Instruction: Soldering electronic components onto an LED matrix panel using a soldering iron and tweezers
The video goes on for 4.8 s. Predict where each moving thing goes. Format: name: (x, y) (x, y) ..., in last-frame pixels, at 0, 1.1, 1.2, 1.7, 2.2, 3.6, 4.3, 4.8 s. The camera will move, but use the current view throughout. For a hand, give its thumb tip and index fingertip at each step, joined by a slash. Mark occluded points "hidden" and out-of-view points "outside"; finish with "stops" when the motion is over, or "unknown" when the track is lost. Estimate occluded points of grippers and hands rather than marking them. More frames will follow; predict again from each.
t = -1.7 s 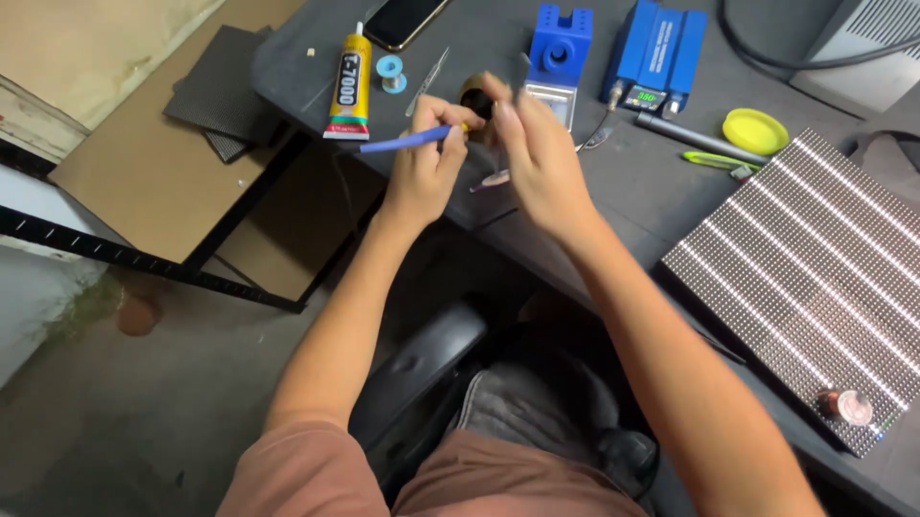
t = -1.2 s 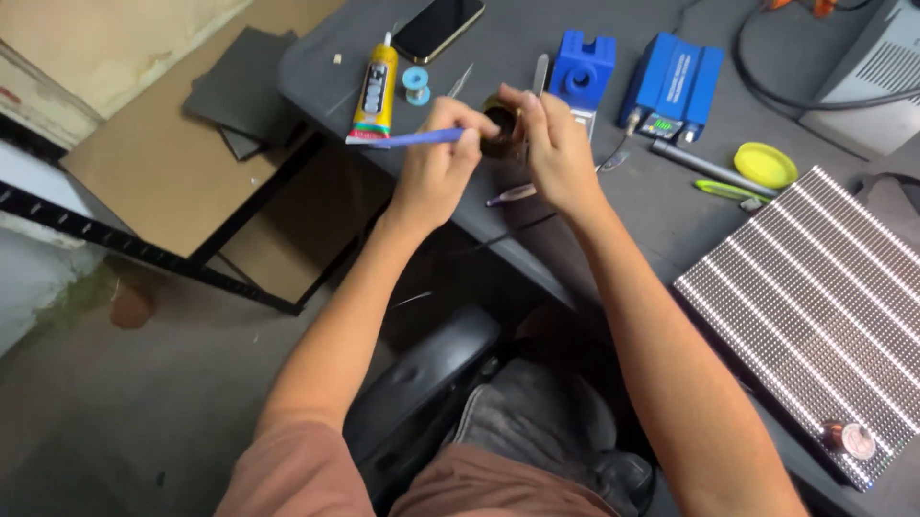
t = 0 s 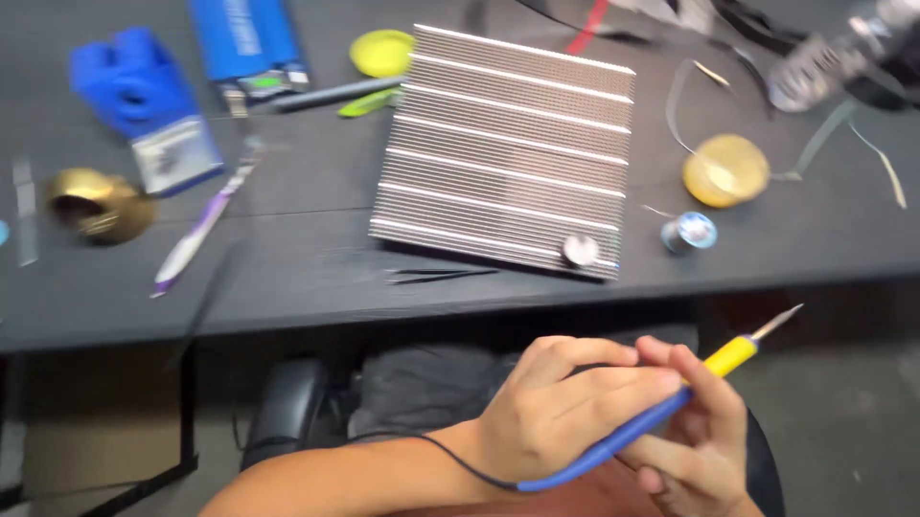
blue and yellow soldering iron: (676, 398) (841, 352) (824, 312) (730, 315) (683, 310) (675, 295) (678, 287) (679, 282)
silver curved tweezers: hidden (574, 268) (597, 215) (605, 204) (595, 211) stops
left hand: (632, 417)/(662, 381) (619, 269)/(643, 258) (630, 219)/(655, 200) (643, 235)/(640, 192) (634, 235)/(626, 198) stops
right hand: (652, 484)/(613, 440) (778, 373)/(797, 344) (782, 353)/(795, 326) (740, 350)/(738, 342) (690, 336)/(658, 311) (676, 319)/(661, 292) (690, 311)/(691, 308) (690, 309)/(690, 305)

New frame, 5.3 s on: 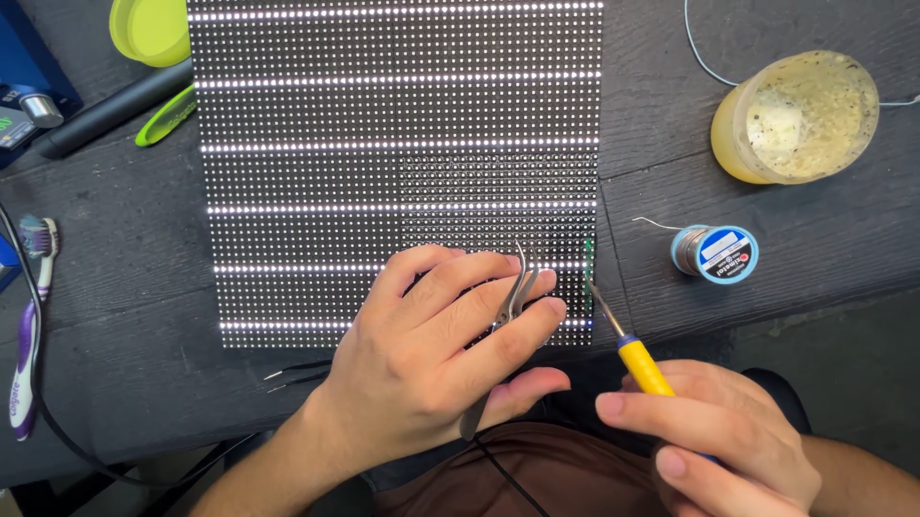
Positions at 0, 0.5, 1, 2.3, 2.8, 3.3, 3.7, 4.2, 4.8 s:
blue and yellow soldering iron: (668, 406) (666, 404) (669, 402) (671, 394) (672, 393) (709, 407) (750, 442) (753, 439) (733, 410)
silver curved tweezers: (502, 330) (500, 334) (501, 337) (497, 338) (499, 343) (498, 351) (521, 365) (585, 332) (574, 264)
small round cylinder with red and white label: (540, 333) (540, 333) (540, 333) (540, 333) (540, 333) (540, 333) (540, 333) (559, 302) (569, 268)
left hand: (572, 374)/(555, 308) (570, 376)/(554, 308) (571, 379)/(556, 309) (571, 377)/(556, 311) (573, 378)/(556, 310) (568, 384)/(554, 313) (557, 362)/(570, 323) (604, 304)/(604, 282) (607, 249)/(598, 223)
right hand: (687, 504)/(686, 462) outside/(679, 458) outside/(665, 442) outside/(663, 438) outside/(681, 447) outside/(697, 452) outside/(753, 490) outside/(760, 491) (773, 511)/(737, 467)

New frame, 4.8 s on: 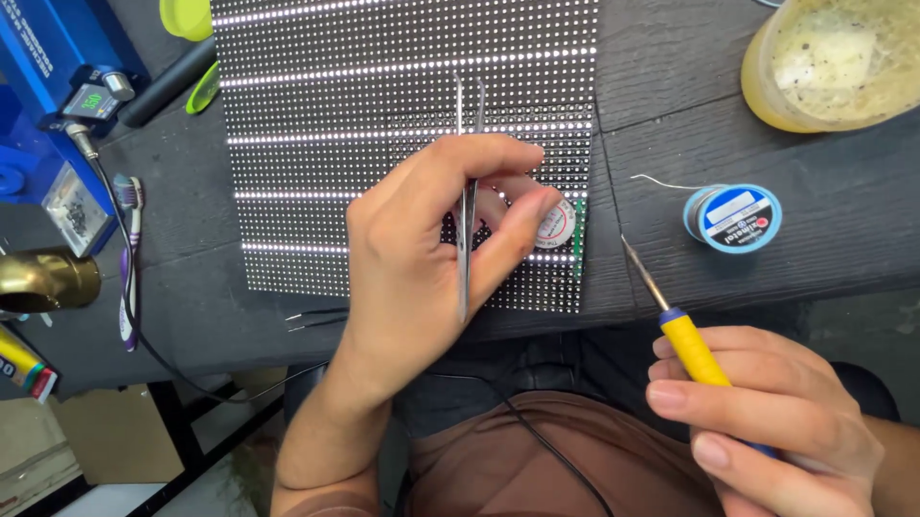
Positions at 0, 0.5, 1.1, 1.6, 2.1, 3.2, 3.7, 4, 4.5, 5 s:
blue and yellow soldering iron: (714, 386) (724, 393) (707, 352) (684, 331) (706, 240) (698, 366) (711, 357) (709, 353) (701, 358) (713, 351)
silver curved tweezers: (467, 201) (379, 312) (438, 329) (421, 331) (59, 270) (202, 273) stops
black curved tweezers: (326, 316) (326, 316) (326, 316) (326, 316) (326, 316) (397, 367) (506, 308) (519, 300) (522, 303) (500, 309)
left hand: (549, 194)/(531, 163) (412, 294)/(385, 225) (431, 329)/(452, 303) (403, 333)/(426, 277) (75, 321)/(53, 302) (369, 399)/(350, 369) (510, 314)/(456, 308) (517, 290)/(475, 303) (499, 307)/(477, 316) (491, 297)/(460, 313)
right hand: (738, 500)/(706, 447) (714, 462)/(711, 453) outside/(693, 411) (741, 504)/(675, 377) (777, 392)/(732, 306) outside/(728, 425) outside/(738, 423) outside/(737, 422) outside/(728, 425) outside/(738, 416)

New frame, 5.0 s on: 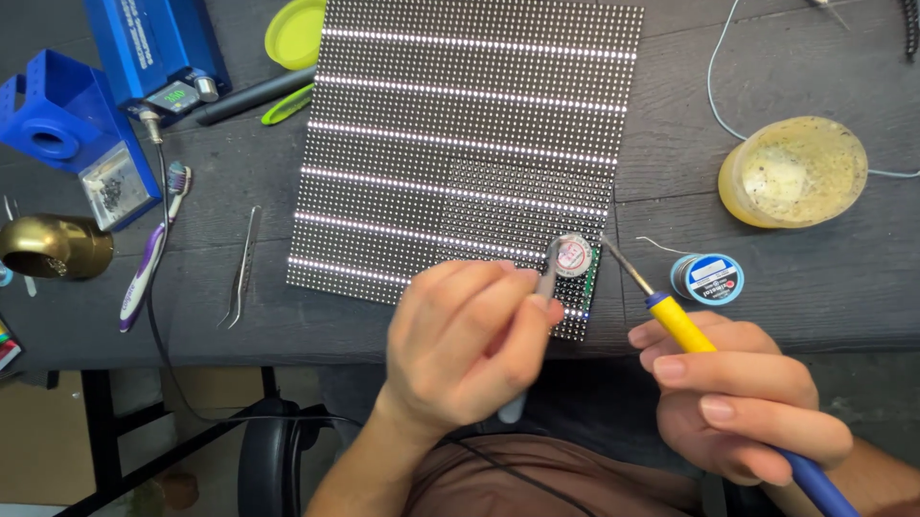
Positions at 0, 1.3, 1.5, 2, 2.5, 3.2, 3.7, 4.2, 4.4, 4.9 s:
blue and yellow soldering iron: (712, 362) (704, 350) (702, 350) (691, 309) (678, 304) (639, 288) stops
black curved tweezers: (535, 327) (487, 334) (486, 328) (480, 328) (488, 322) (467, 319) (468, 325) (469, 326) (469, 326) (462, 321)
left hand: (557, 304)/(539, 309) (528, 302)/(508, 308) (527, 300)/(507, 306) (524, 304)/(499, 304) (516, 298)/(501, 304) (498, 298)/(475, 299) (502, 302)/(474, 303) (506, 307)/(478, 304) (506, 306)/(477, 305) (495, 302)/(471, 303)
right hand: (789, 478)/(727, 411) (773, 474)/(711, 385) (773, 472)/(710, 387) (687, 386)/(657, 356) (605, 329)/(612, 331) (553, 317)/(573, 296) (558, 309)/(564, 297) stops

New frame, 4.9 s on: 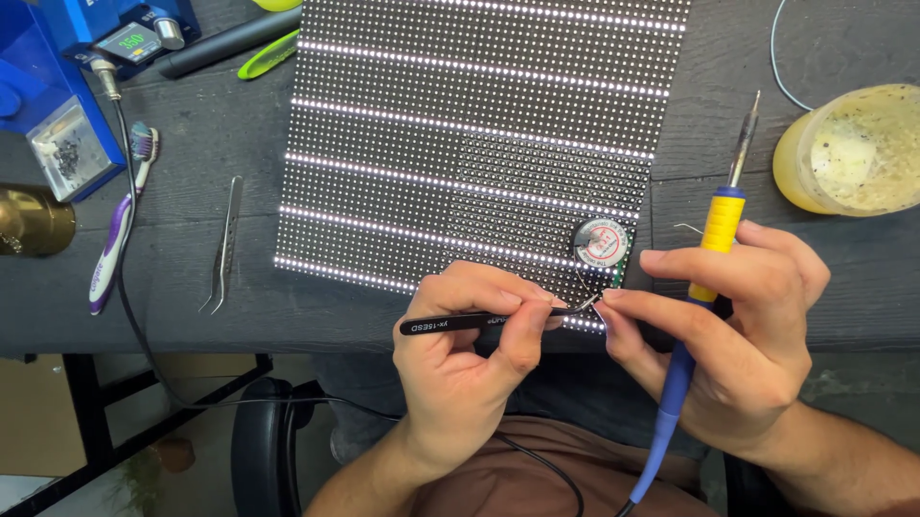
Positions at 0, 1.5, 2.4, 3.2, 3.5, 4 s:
blue and yellow soldering iron: (704, 284) (724, 290) outside outside outside outside
black curved tweezers: (492, 319) (493, 317) (469, 251) (468, 175) stops
blue spool of solder wire: (772, 265) (772, 265) (772, 265) (772, 265) (836, 289) (676, 332)
left hand: (540, 304)/(513, 306) (550, 310)/(521, 312) (530, 311)/(534, 232) (701, 342)/(745, 297) (837, 314)/(866, 283) (726, 386)/(691, 285)
right hand: (611, 313)/(618, 299) (629, 319)/(635, 297) outside outside outside outside

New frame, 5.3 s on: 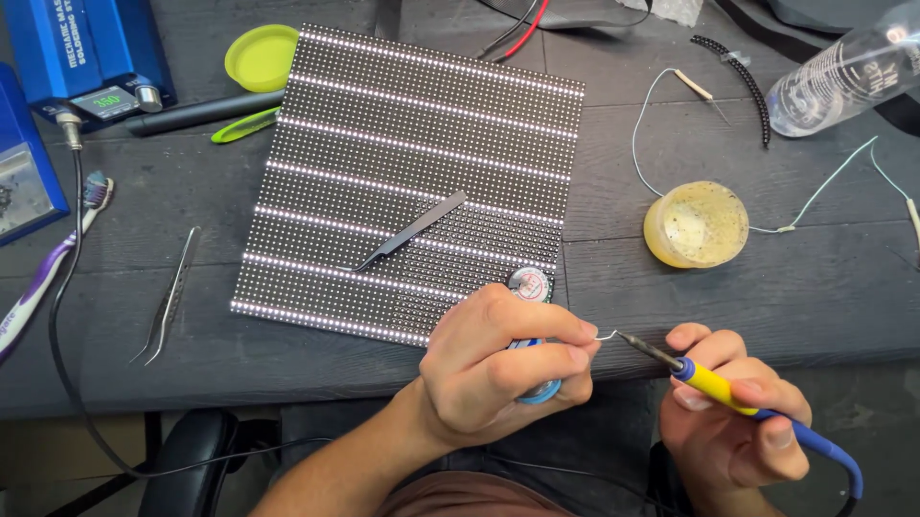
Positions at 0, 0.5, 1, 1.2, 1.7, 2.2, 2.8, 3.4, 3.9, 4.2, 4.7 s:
blue and yellow soldering iron: (743, 404) (745, 404) (744, 406) (744, 407) (744, 407) (744, 406) (743, 407) (749, 410) (699, 314) (688, 363) (680, 376)
blue spool of solder wire: (532, 373) (532, 375) (530, 377) (530, 376) (529, 377) (526, 378) (528, 377) (524, 384) (147, 357) (61, 303) (141, 302)
left hand: (589, 343)/(578, 358) (588, 341)/(577, 359) (588, 344)/(576, 363) (586, 344)/(575, 363) (584, 341)/(573, 362) (581, 342)/(569, 366) (580, 341)/(570, 366) (582, 343)/(564, 365) (165, 322)/(194, 281) (109, 288)/(78, 271) (354, 271)/(352, 231)
right hand: (782, 422)/(738, 395) (782, 423)/(738, 396) (782, 424)/(738, 398) (782, 423)/(736, 399) (781, 425)/(738, 398) (781, 425)/(734, 396) (782, 425)/(736, 397) (786, 428)/(740, 400) (695, 360)/(678, 328) (693, 394)/(692, 344) (697, 418)/(685, 361)

